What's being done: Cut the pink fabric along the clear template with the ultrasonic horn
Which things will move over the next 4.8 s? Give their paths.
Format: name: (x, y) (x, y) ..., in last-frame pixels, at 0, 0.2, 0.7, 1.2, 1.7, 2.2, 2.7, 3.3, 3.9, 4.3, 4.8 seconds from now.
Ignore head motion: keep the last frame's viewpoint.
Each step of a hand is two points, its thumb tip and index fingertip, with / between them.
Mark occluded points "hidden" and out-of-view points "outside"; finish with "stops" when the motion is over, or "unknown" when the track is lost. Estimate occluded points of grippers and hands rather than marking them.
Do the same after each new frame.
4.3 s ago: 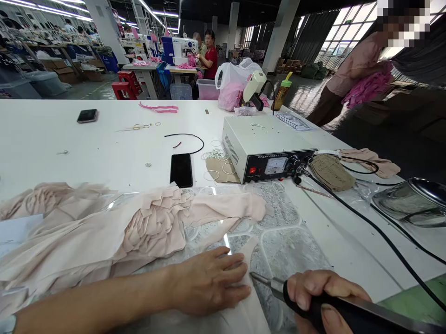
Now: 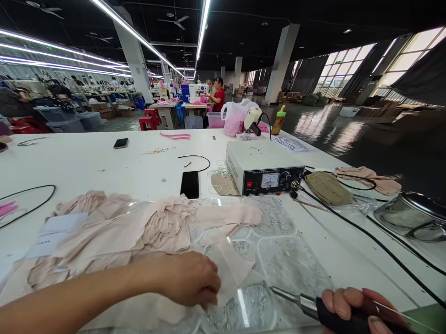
black handheld ultrasonic horn: hidden hidden hidden hidden (386, 325) (377, 306) (374, 297) (367, 288) (361, 285) (356, 279) (352, 275)
sheer pale pink fabric piece: (210, 281) (204, 295) (218, 293) (215, 296) (218, 302) (220, 302) (223, 300) (223, 295) stops
left hand: (211, 297)/(207, 302) (238, 282)/(232, 273) (255, 280)/(265, 281) (254, 272)/(264, 274) (254, 281)/(260, 282) (255, 287)/(262, 283) (256, 291)/(268, 288) (254, 289)/(267, 283) (252, 291)/(266, 282) stops

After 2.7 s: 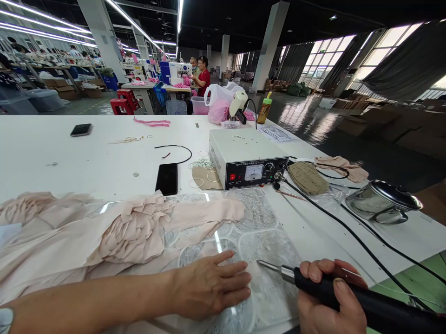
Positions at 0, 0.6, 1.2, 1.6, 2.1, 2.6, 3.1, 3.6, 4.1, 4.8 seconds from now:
black handheld ultrasonic horn: (352, 299) (345, 290) (339, 286) (335, 281) (332, 277) (330, 276) (322, 273) (316, 273) (321, 273) (322, 272)
sheer pale pink fabric piece: (199, 315) (198, 309) (198, 309) (198, 308) (197, 308) (197, 307) (196, 310) (196, 313) (196, 305) (196, 305)
left hand: (234, 300)/(248, 292) (233, 298)/(246, 288) (231, 300)/(246, 285) (230, 301)/(246, 284) (229, 302)/(246, 285) (229, 301)/(246, 284) (230, 296)/(245, 277) (233, 290)/(239, 276) stops
right hand: (334, 277)/(337, 268) (332, 273)/(336, 263) (332, 274)/(334, 265) (325, 268)/(327, 259) (320, 265)/(322, 256) (319, 264)/(321, 255) (312, 260)/(316, 253) stops

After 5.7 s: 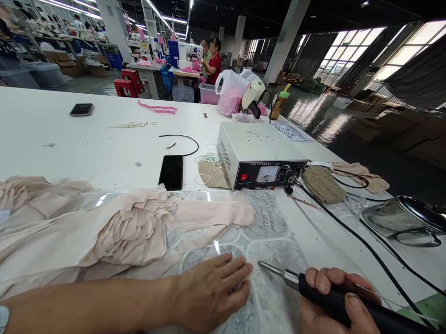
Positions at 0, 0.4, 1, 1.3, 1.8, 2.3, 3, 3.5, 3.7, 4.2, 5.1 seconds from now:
black handheld ultrasonic horn: (353, 308) (353, 307) (347, 299) (343, 294) (409, 329) (363, 316) (356, 310) (345, 311) (348, 309) (356, 325) (369, 325)
sheer pale pink fabric piece: (199, 318) (199, 319) (199, 322) (199, 320) (206, 314) (195, 329) (188, 329) (188, 332) stops
left hand: (241, 309)/(249, 287) (240, 308)/(249, 286) (240, 308)/(248, 286) (240, 307)/(249, 286) (238, 299)/(253, 286) (242, 307)/(249, 287) (233, 308)/(244, 292) (233, 306)/(245, 291) (233, 306)/(244, 291) (234, 306)/(245, 292) (236, 303)/(246, 293)
right hand: (346, 293)/(352, 284) (344, 292)/(348, 284) (330, 283)/(338, 283) (324, 278)/(332, 279) (340, 281)/(339, 277) (335, 289)/(341, 288) (332, 287)/(340, 287) (317, 282)/(324, 287) (314, 283)/(324, 291) (334, 302)/(337, 305) (324, 287)/(334, 289)

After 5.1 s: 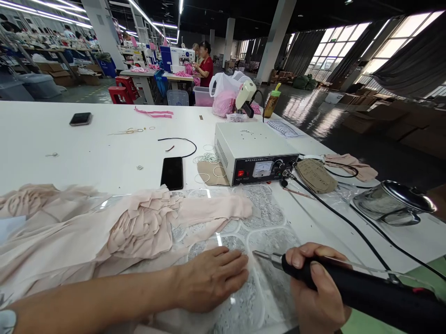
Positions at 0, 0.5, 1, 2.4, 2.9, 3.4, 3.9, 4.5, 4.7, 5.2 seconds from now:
black handheld ultrasonic horn: (348, 284) (380, 295) (383, 289) (349, 302) (339, 298) (328, 298) (321, 302) (320, 301) (320, 300) (314, 303)
sheer pale pink fabric piece: (195, 313) (202, 290) (206, 278) (196, 284) (194, 287) (195, 290) (194, 293) stops
left hand: (239, 283)/(248, 275) (239, 278)/(248, 268) (235, 277)/(242, 270) (229, 277)/(229, 266) (229, 277)/(229, 267) (228, 278)/(228, 269) (227, 276)/(226, 273) stops
right hand: (312, 259)/(321, 260) (329, 258)/(332, 259) (329, 254)/(333, 255) (323, 275)/(321, 270) (311, 274)/(316, 277) (305, 273)/(309, 277) (302, 282)/(307, 284) (296, 276)/(306, 284) (296, 281)/(303, 287) (294, 284)/(301, 289)

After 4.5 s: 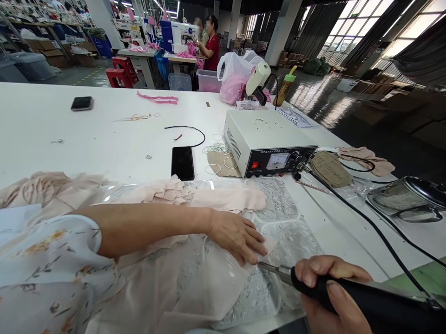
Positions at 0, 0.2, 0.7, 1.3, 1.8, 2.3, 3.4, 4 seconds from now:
black handheld ultrasonic horn: (354, 298) (354, 297) (348, 299) (341, 304) (353, 308) (389, 291) (426, 315) (401, 294)
sheer pale pink fabric piece: (211, 281) (211, 281) (211, 282) (209, 286) (209, 287) (219, 307) (276, 294) (262, 286)
left hand: (243, 266)/(241, 265) (243, 266)/(242, 264) (244, 267)/(242, 264) (242, 267)/(241, 266) (243, 265)/(245, 267) (250, 296)/(253, 279) (258, 304)/(266, 286) (254, 273)/(260, 274)
right hand: (326, 272)/(335, 280) (326, 276)/(333, 283) (324, 279)/(330, 285) (323, 286)/(327, 289) (343, 291)/(344, 292) (335, 261)/(337, 257) (377, 282)/(379, 278) (360, 266)/(359, 261)

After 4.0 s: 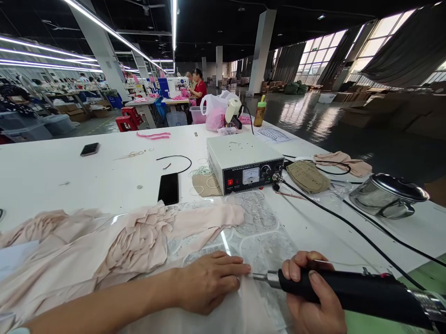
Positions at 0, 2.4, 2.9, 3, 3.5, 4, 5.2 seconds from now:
black handheld ultrasonic horn: (345, 291) hidden hidden hidden (316, 277) (317, 274) (324, 274)

